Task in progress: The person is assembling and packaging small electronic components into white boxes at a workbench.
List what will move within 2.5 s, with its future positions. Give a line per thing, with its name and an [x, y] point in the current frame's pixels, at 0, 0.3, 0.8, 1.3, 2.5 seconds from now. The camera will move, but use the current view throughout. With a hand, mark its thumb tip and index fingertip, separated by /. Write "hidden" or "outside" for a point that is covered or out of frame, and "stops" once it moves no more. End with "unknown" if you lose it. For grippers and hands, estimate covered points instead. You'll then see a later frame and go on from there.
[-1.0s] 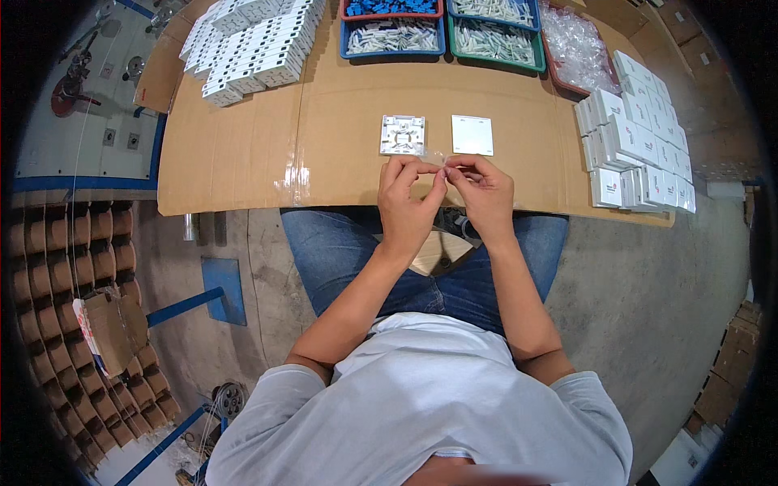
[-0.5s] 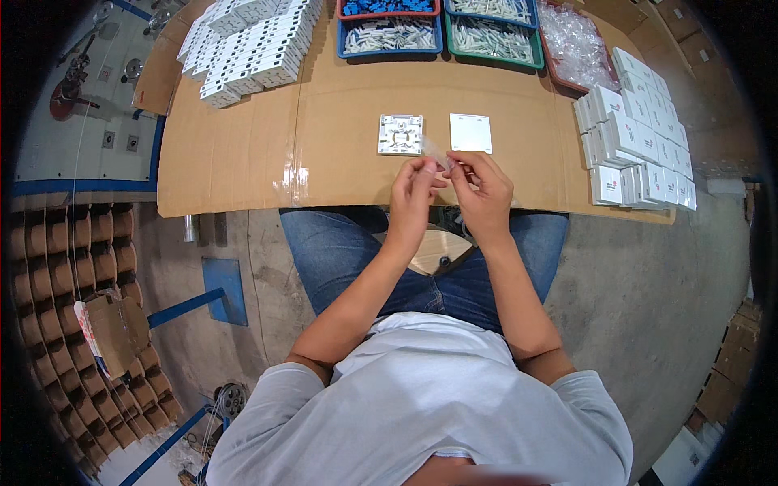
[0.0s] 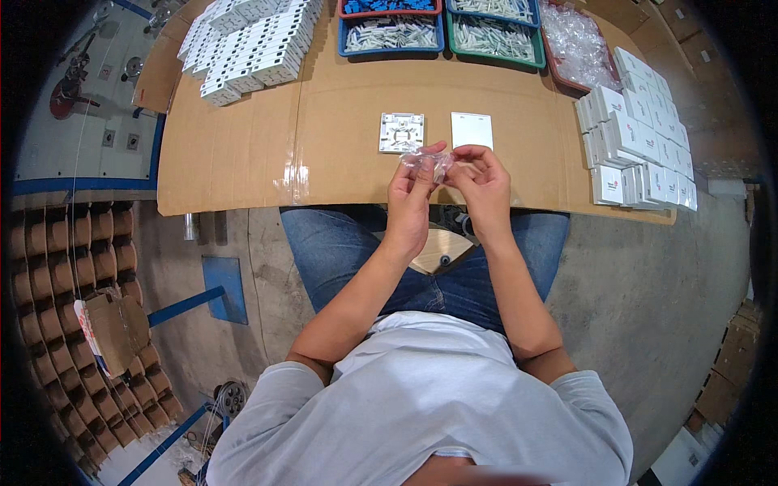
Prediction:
left hand: [424, 156]/[437, 146] [411, 155]/[423, 154] [410, 154]/[419, 153] [428, 162]/[432, 157] [412, 157]/[418, 151]
right hand: [451, 163]/[457, 152] [442, 173]/[443, 166] [440, 172]/[442, 168] [443, 173]/[440, 162] [437, 182]/[433, 156]

